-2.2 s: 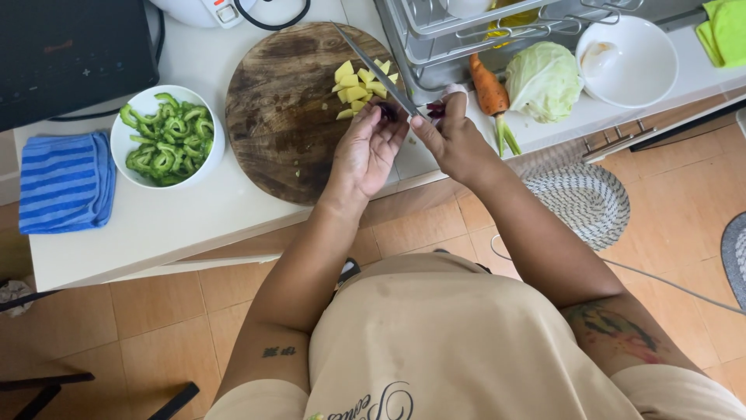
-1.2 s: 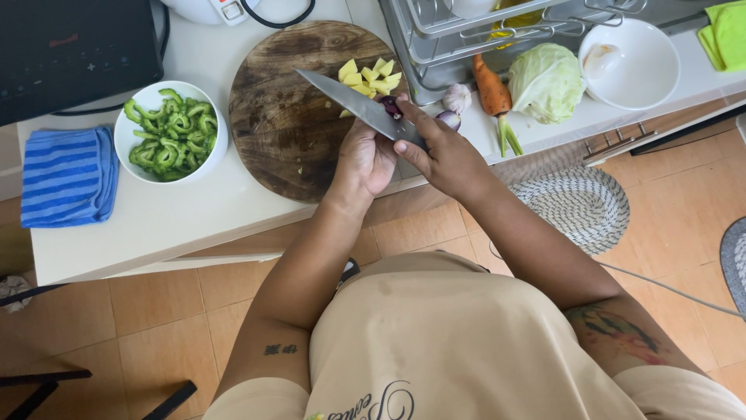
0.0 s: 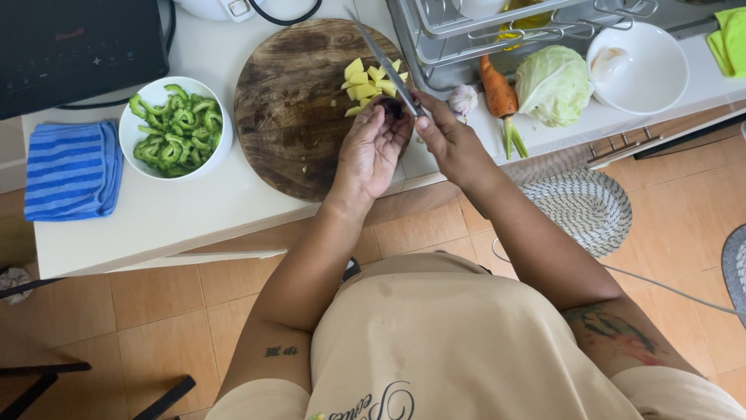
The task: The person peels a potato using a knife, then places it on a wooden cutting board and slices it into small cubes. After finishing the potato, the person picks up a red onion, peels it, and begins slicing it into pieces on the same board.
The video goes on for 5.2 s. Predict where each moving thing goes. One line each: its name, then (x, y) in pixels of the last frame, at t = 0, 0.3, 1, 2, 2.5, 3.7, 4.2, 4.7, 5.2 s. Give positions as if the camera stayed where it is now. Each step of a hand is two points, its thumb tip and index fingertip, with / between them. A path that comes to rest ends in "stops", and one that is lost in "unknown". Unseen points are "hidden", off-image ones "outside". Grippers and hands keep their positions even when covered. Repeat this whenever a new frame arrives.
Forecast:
large kitchen knife: (403, 91) (387, 119) (394, 114) (403, 114) (403, 115) (402, 113) (395, 120) (384, 119) (405, 106)
left hand: (377, 110)/(385, 98) (379, 111)/(381, 99) (377, 109)/(385, 97) (380, 109)/(374, 100) (378, 109)/(371, 101) (377, 109)/(371, 100) (378, 110)/(370, 101) (374, 107)/(366, 102) (377, 113)/(383, 94)
right hand: (413, 125)/(414, 95) (400, 148)/(404, 99) (409, 138)/(398, 105) (418, 128)/(403, 105) (419, 128)/(404, 105) (419, 124)/(401, 105) (407, 138)/(397, 105) (396, 149)/(393, 111) (415, 128)/(413, 98)

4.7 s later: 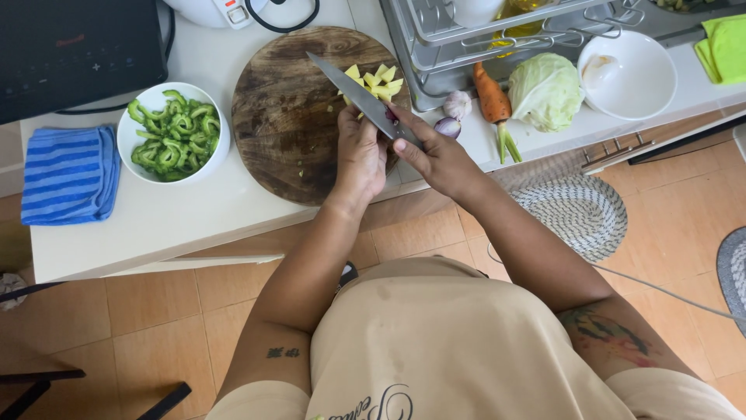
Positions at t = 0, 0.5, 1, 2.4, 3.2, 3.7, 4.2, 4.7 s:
large kitchen knife: (384, 118) (405, 105) (440, 108) (410, 118) (414, 116) (411, 114) (437, 100) (417, 132)
red onion: (389, 118) (391, 113) (375, 124) (413, 116) (416, 113) (421, 115) (417, 124) (406, 144)
purple onion peel: hidden hidden (426, 111) hidden (443, 119) (441, 123) (440, 126) (430, 119)
left hand: (373, 106)/(366, 101) (376, 112)/(383, 93) (365, 127)/(384, 97) (416, 133)/(412, 101) (405, 117)/(411, 102) (413, 122)/(415, 102) (406, 123)/(422, 102) (406, 107)/(416, 126)
right hand: (396, 148)/(393, 109) (415, 127)/(413, 97) (445, 121)/(442, 94) (420, 143)/(423, 103) (430, 137)/(438, 100) (422, 145)/(430, 104) (442, 122)/(438, 104) (433, 122)/(438, 116)

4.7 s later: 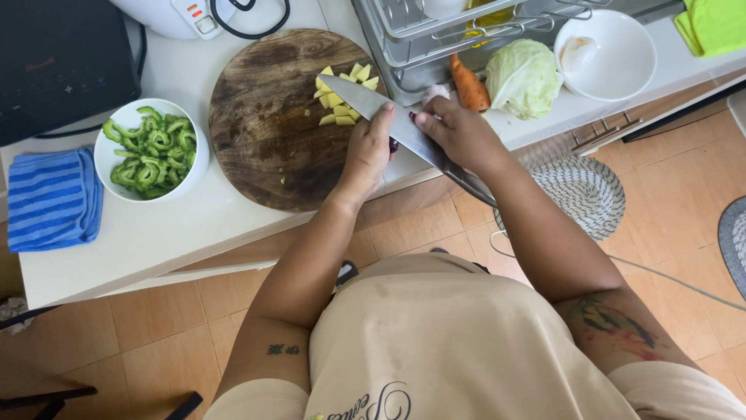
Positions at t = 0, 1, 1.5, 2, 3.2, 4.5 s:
large kitchen knife: (402, 131) (391, 129) (376, 121) (416, 113) (400, 123) (336, 136)
red onion: (392, 144) (369, 137) (321, 129) (386, 125) (338, 123) (302, 142)
purple onion peel: (414, 117) (429, 125) (437, 129) stops
left hand: (389, 106)/(401, 125) (364, 96)/(377, 118) (304, 93)/(331, 112) (397, 120)/(400, 124) (349, 136)/(341, 115) (313, 152)/(298, 133)
right hand: (416, 120)/(422, 114) (423, 115)/(433, 106) (389, 153)/(398, 112) (430, 137)/(425, 113) (413, 145)/(414, 137) (349, 155)/(353, 152)

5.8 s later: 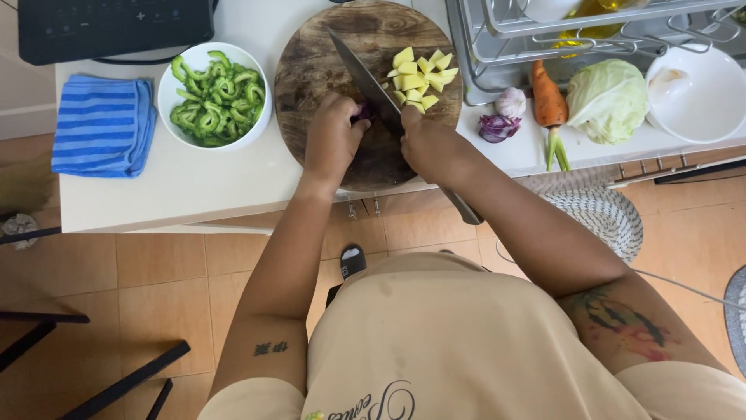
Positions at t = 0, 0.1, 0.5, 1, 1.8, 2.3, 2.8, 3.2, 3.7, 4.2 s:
large kitchen knife: (389, 112) (389, 113) (385, 106) (372, 105) (369, 104) (363, 107) (376, 99) (398, 115) (401, 104) (428, 85)
left hand: (366, 122)/(355, 114) (367, 123)/(355, 114) (367, 122)/(355, 114) (360, 119)/(356, 110) (359, 122)/(354, 122) (348, 126)/(357, 119) (370, 102)/(384, 90) (370, 101)/(384, 98) (377, 101)/(389, 98) (371, 97)/(382, 93)
right hand: (404, 134)/(413, 127) (399, 136)/(410, 131) (400, 129)/(408, 118) (395, 125)/(397, 120) (391, 124)/(395, 117) (386, 127)/(385, 118) (403, 123)/(397, 98) (428, 135)/(429, 120) (433, 125)/(434, 112) (439, 112)/(450, 104)

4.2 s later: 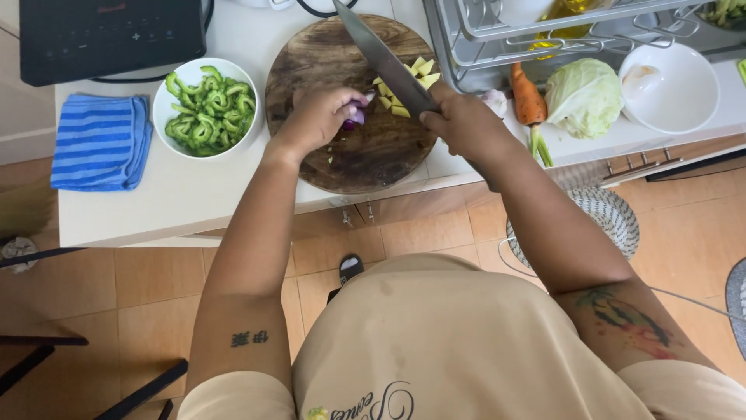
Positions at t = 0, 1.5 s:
large kitchen knife: (411, 93) (414, 111)
left hand: (358, 107)/(368, 103) (375, 112)/(358, 101)
right hand: (423, 119)/(434, 111) (420, 142)/(428, 113)

